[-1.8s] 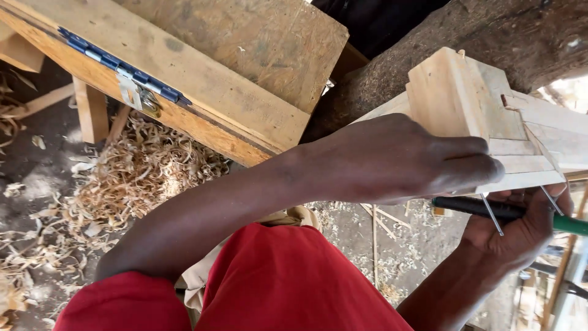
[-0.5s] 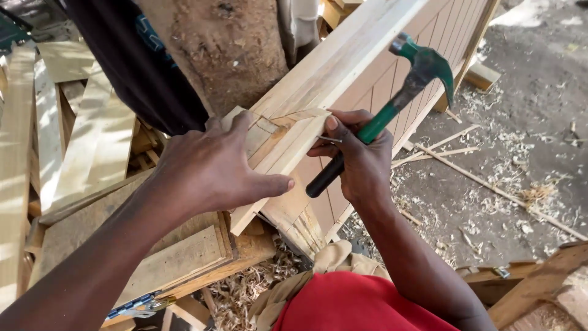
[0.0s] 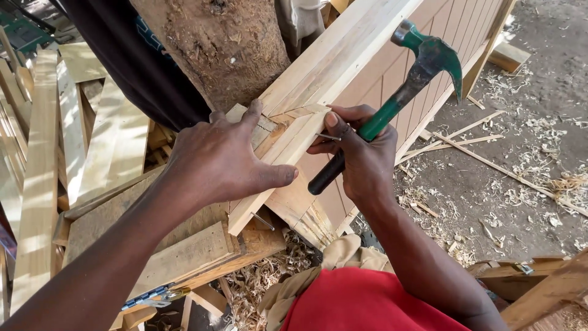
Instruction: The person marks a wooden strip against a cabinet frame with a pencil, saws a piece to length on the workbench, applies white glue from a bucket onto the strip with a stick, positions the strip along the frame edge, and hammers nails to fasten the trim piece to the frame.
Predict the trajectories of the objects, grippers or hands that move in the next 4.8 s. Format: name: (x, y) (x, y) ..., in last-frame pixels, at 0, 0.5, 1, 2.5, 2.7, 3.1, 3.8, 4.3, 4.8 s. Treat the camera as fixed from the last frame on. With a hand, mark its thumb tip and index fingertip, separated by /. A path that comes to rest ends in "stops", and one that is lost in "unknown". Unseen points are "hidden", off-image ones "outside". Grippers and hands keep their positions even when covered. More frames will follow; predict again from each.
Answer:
green claw hammer: (390, 109) (387, 107) (388, 164) (279, 303) (291, 297) (316, 316) (307, 323) (304, 313) (318, 329)
steel nail: (263, 222) (261, 221) hidden (250, 186) (253, 185) (283, 246) (281, 258) stops
steel nail: (328, 137) (326, 136) (329, 133) (325, 120) stops
left hand: (299, 171)/(257, 96) (292, 169)/(256, 103) (293, 168)/(250, 118) (307, 176)/(264, 119) (308, 176)/(265, 119) (309, 177)/(266, 118) (305, 177)/(260, 118) (306, 177)/(263, 126) (306, 176)/(262, 125)
right hand: (329, 118)/(328, 115) (328, 116)/(328, 114) (359, 155)/(352, 155) (286, 294)/(254, 301) (288, 313)/(267, 286) outside/(338, 301) outside/(326, 319) (298, 330)/(322, 300) outside/(338, 328)

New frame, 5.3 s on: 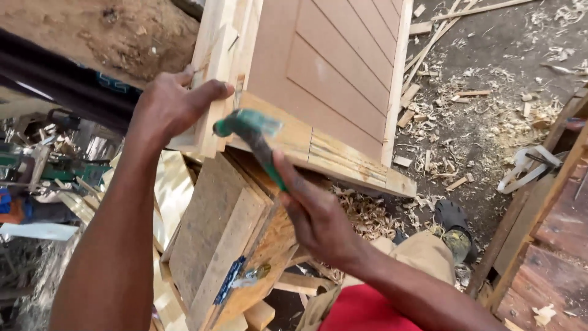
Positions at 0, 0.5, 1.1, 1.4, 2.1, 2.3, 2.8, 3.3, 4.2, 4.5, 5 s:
green claw hammer: (278, 177) (280, 173) (330, 98) (305, 84) (293, 76) (322, 58) (311, 52) (281, 74) (292, 95) (286, 125) (311, 173)
short pale wooden trim strip: (218, 90) (222, 86) (223, 86) (226, 89) (231, 81) (227, 79) (221, 89) (209, 93) stops
left hand: (230, 86)/(189, 74) (231, 83)/(194, 71) (243, 62)/(221, 17) (241, 70)/(216, 48) (242, 63)/(224, 52) (239, 59)/(220, 45) (243, 65)/(193, 61) (237, 64)/(192, 80) (160, 79)/(160, 56) (168, 70)/(177, 58) (168, 69)/(170, 69)
right hand: (289, 195)/(285, 158) (288, 195)/(284, 152) (331, 127)/(341, 71) (308, 110)/(311, 57) (298, 100)/(294, 54) (321, 91)/(337, 39) (315, 81)/(320, 27) (313, 90)/(318, 45) (292, 117)/(299, 78) (293, 148)/(292, 109) (308, 202)/(325, 167)

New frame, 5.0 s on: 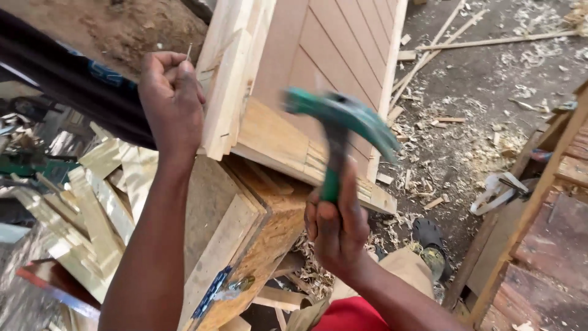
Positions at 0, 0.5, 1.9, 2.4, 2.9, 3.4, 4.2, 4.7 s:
green claw hammer: (332, 179) (305, 177) (298, 169) (288, 186) (280, 189) (270, 185) (298, 172) (326, 118)
steel nail: (189, 52) (173, 48) hidden (218, 143) (222, 144) (222, 146) hidden hidden
left hand: (185, 64)/(187, 64) (163, 61)/(162, 59) (194, 123)/(201, 137) (212, 155)/(210, 151) (219, 155)/(218, 160) (223, 160)/(216, 154) (229, 162)/(231, 170) (246, 76)/(249, 91)
right hand: (325, 208)/(349, 173) (306, 202)/(315, 163) (300, 195)/(308, 155) (289, 211)/(295, 170) (282, 215)/(288, 174) (275, 209)/(280, 171) (307, 195)/(306, 153) (331, 140)/(334, 99)

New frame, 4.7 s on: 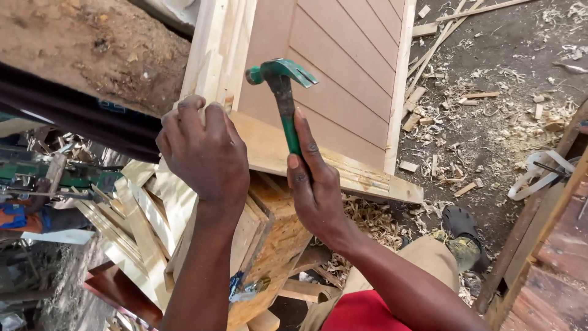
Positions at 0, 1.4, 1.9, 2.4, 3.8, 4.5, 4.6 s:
green claw hammer: (291, 136) (268, 111) (300, 93) (259, 87) (267, 29) (264, 30) (268, 25)
steel nail: hidden hidden (158, 100) hidden (216, 47) stops
left hand: (209, 104)/(214, 118) (220, 89)/(222, 102) (155, 111)/(156, 118) (131, 138)/(145, 130) (220, 50)/(195, 51) (220, 51)/(198, 53) (219, 48)/(199, 54)
right hand: (298, 158)/(298, 116) (274, 122)/(267, 84) (305, 115)/(308, 63) (258, 121)/(270, 50) (283, 27)/(262, 25) (285, 26)/(263, 26) (284, 19)/(263, 25)

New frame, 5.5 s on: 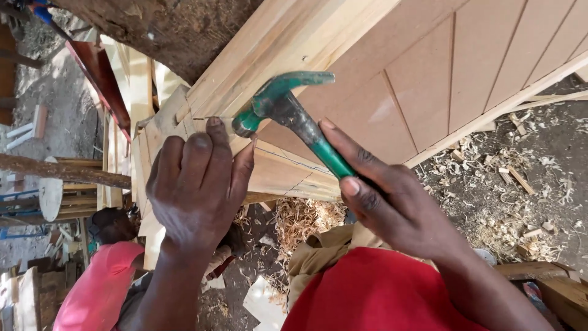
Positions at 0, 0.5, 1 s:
green claw hammer: (326, 152) (321, 174) (322, 191)
left hand: (252, 140)/(219, 124) (248, 140)/(219, 116) (244, 148)/(226, 113)
right hand: (348, 186)/(329, 128) (329, 204)/(327, 150) (324, 221)/(332, 172)

